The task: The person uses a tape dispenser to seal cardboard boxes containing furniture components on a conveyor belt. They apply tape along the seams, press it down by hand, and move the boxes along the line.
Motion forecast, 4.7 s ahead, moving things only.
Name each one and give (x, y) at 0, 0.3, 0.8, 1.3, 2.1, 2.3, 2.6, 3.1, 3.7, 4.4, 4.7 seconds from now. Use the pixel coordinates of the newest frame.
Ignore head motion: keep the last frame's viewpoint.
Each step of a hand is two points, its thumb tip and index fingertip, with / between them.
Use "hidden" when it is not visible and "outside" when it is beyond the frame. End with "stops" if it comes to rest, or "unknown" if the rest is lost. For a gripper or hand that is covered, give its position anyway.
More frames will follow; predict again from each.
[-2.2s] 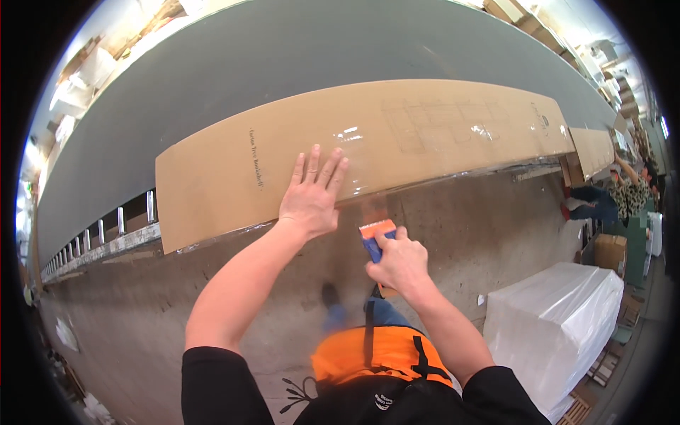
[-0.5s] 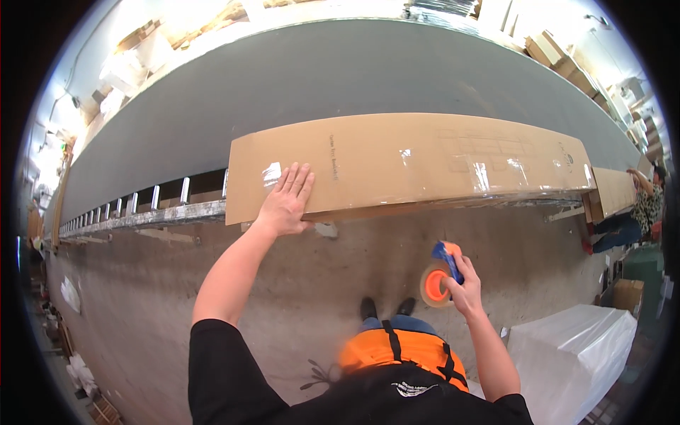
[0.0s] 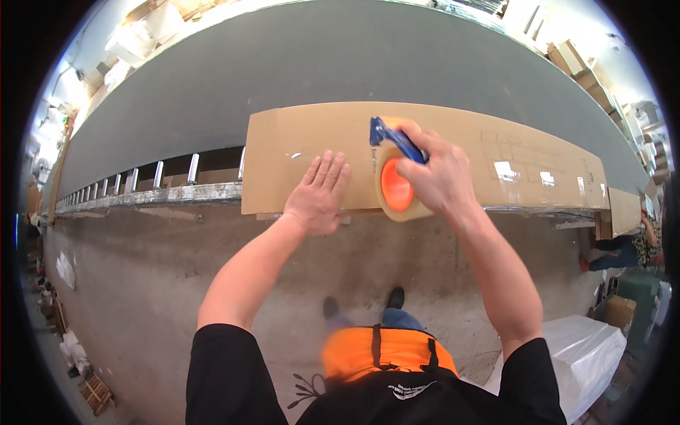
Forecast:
long DOZILY cardboard box: (494, 163) (478, 164) (445, 162) (481, 160) (482, 145) (484, 147) (487, 145) (497, 149) (484, 144) (494, 148) (498, 148)
blue and orange tape dispenser: (397, 170) (371, 135) (362, 261) (367, 266) (501, 282) (507, 273) (524, 268) (557, 245) (551, 166) (533, 214) (512, 249)
left hand: (342, 214)/(344, 165) (342, 210)/(329, 157) (335, 209)/(347, 169) (336, 214)/(339, 168) (362, 201)/(365, 149) (347, 190)/(355, 138) (377, 201)/(387, 140) (521, 217)/(533, 180) (528, 206)/(528, 169) (522, 196)/(535, 168) (524, 198)/(532, 171)
right hand: (409, 159)/(408, 125) (351, 124)/(362, 117) (351, 250)/(356, 239) (357, 281)/(363, 267) (512, 293)/(526, 280) (522, 281)/(533, 268) (536, 273)/(546, 263) (570, 248)/(581, 236) (571, 170)/(569, 157) (553, 196)/(550, 197) (532, 256)/(530, 249)

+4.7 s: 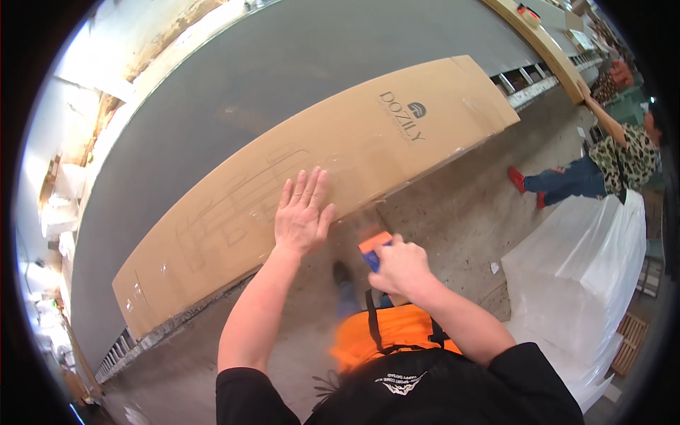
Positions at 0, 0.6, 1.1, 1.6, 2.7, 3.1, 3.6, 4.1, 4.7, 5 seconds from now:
long DOZILY cardboard box: (244, 204) (245, 207) (268, 211) (268, 193) (213, 241) (200, 234) (147, 218) (139, 238) (141, 247) (143, 267)
blue and orange tape dispenser: (376, 253) (413, 280) (414, 252) (396, 136) (202, 361) stops
left hand: (331, 209)/(321, 171) (371, 211)/(349, 166) (364, 193)/(348, 167) (374, 212)/(350, 168) (254, 230)/(226, 259) (224, 245)/(211, 280) (188, 229)/(170, 237) (224, 279)/(206, 275) (313, 349)/(295, 338) (310, 370)/(278, 357)
right hand: (379, 269)/(384, 254) (428, 291)/(432, 276) (439, 266)/(444, 237) (431, 135)/(440, 119) (469, 122)/(460, 119) (475, 126)/(464, 123) (427, 263)/(429, 243) (366, 326)/(379, 310) (328, 228)/(353, 210) (330, 287)/(344, 276)

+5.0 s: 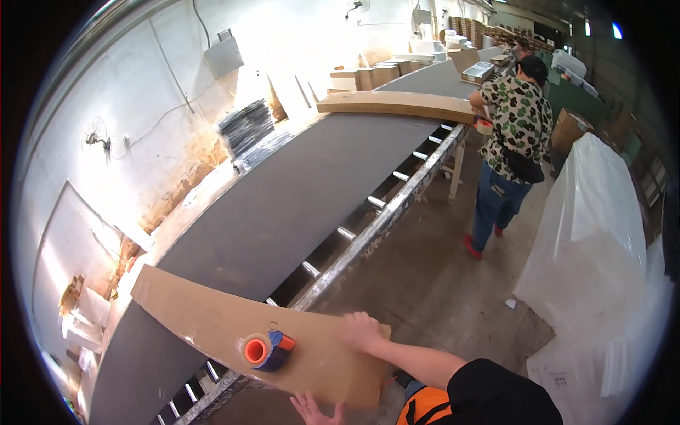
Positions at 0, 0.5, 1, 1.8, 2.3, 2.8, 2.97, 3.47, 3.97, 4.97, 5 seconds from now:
long DOZILY cardboard box: (197, 313) (197, 334) (208, 340) (213, 348) (202, 354) (210, 348) (197, 366) (197, 352) (185, 345) (164, 325) (163, 324)
blue and orange tape dispenser: (265, 351) (265, 351) (265, 351) (265, 351) (265, 351) (265, 351) (265, 351) (265, 351) (265, 351) (236, 344) (240, 342)
left hand: (339, 404)/(306, 393) outside/(276, 423) outside/(287, 416) outside/(280, 421) outside/(279, 422) outside/(286, 417) outside outside outside/(261, 416) (283, 387)/(262, 372) (281, 387)/(262, 372)
right hand: (338, 331)/(349, 323) outside/(308, 402) (318, 412)/(305, 404) outside outside outside outside outside/(321, 415) (294, 422)/(292, 409) (240, 345)/(235, 343) (241, 342)/(233, 338)

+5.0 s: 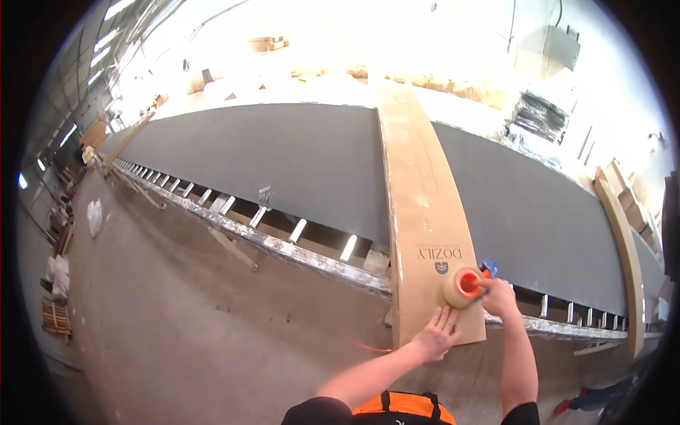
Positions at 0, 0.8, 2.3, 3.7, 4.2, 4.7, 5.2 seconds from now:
long DOZILY cardboard box: (420, 178) (415, 177) (400, 185) (395, 181) (401, 175) (402, 195) (372, 194)
blue and orange tape dispenser: (469, 285) (497, 327) (422, 400) (418, 377) (421, 381) (373, 351) (299, 335)
left hand: (445, 350)/(456, 327) (432, 345)/(443, 319) (375, 343)/(396, 310) (353, 333)/(373, 322) (337, 331)/(355, 317) (407, 345)/(414, 336) (360, 332)/(364, 325)
right hand: (482, 294)/(476, 280) (497, 328)/(510, 296) (418, 409)/(431, 395) (421, 383)/(427, 360) (419, 384)/(415, 356) (364, 360)/(381, 341) (295, 343)/(323, 335)

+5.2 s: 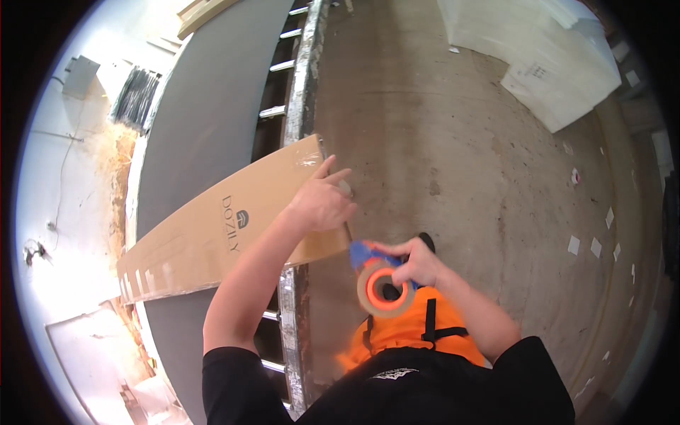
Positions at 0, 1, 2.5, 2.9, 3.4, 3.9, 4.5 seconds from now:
long DOZILY cardboard box: (186, 242) (186, 251) (205, 297) (202, 296) (201, 310) (197, 317) (196, 336)
blue and orange tape dispenser: (381, 279) (378, 234) (378, 288) (360, 317) (390, 379) (361, 294) (394, 333)
left hand: (352, 209)/(345, 210) (335, 276)/(333, 228) (362, 299)/(305, 265) (369, 304)/(308, 277) (326, 305)/(324, 296) (286, 337)/(266, 329) (361, 319)/(347, 323)
right hand: (396, 282)/(373, 253) (403, 254)/(381, 225) (391, 260)/(363, 247) (365, 278)/(337, 287) (407, 350)/(384, 353) (344, 274)/(324, 283) (396, 365)/(387, 367)

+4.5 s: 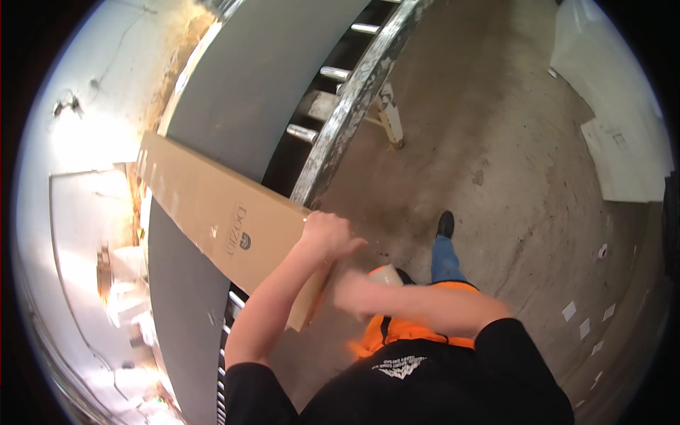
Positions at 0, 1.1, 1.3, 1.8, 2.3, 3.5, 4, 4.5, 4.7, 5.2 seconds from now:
long DOZILY cardboard box: (193, 197) (161, 238) (150, 237) (150, 237) (161, 171) (150, 292) (167, 342) (192, 370) (192, 357) (197, 316)
blue and orange tape dispenser: (380, 282) (370, 274) (323, 294) (235, 168) (203, 132) (221, 311) stops
left hand: (362, 241)/(346, 241) (274, 388)/(268, 384) (248, 392)/(240, 397) (208, 270)/(193, 273) (185, 207)/(178, 221) (245, 315)/(245, 310) (271, 341)/(261, 338) (309, 366)/(279, 367) (314, 360)/(274, 349) (309, 348)/(277, 331)
right hand: (370, 307)/(361, 306) (398, 274)/(377, 252) (348, 290)/(326, 260) (247, 165)/(251, 135) (204, 109)/(212, 101) (277, 284)/(296, 267) (277, 315)/(285, 285) (320, 341)/(323, 305) (320, 331)/(312, 306) (351, 292)/(334, 303)

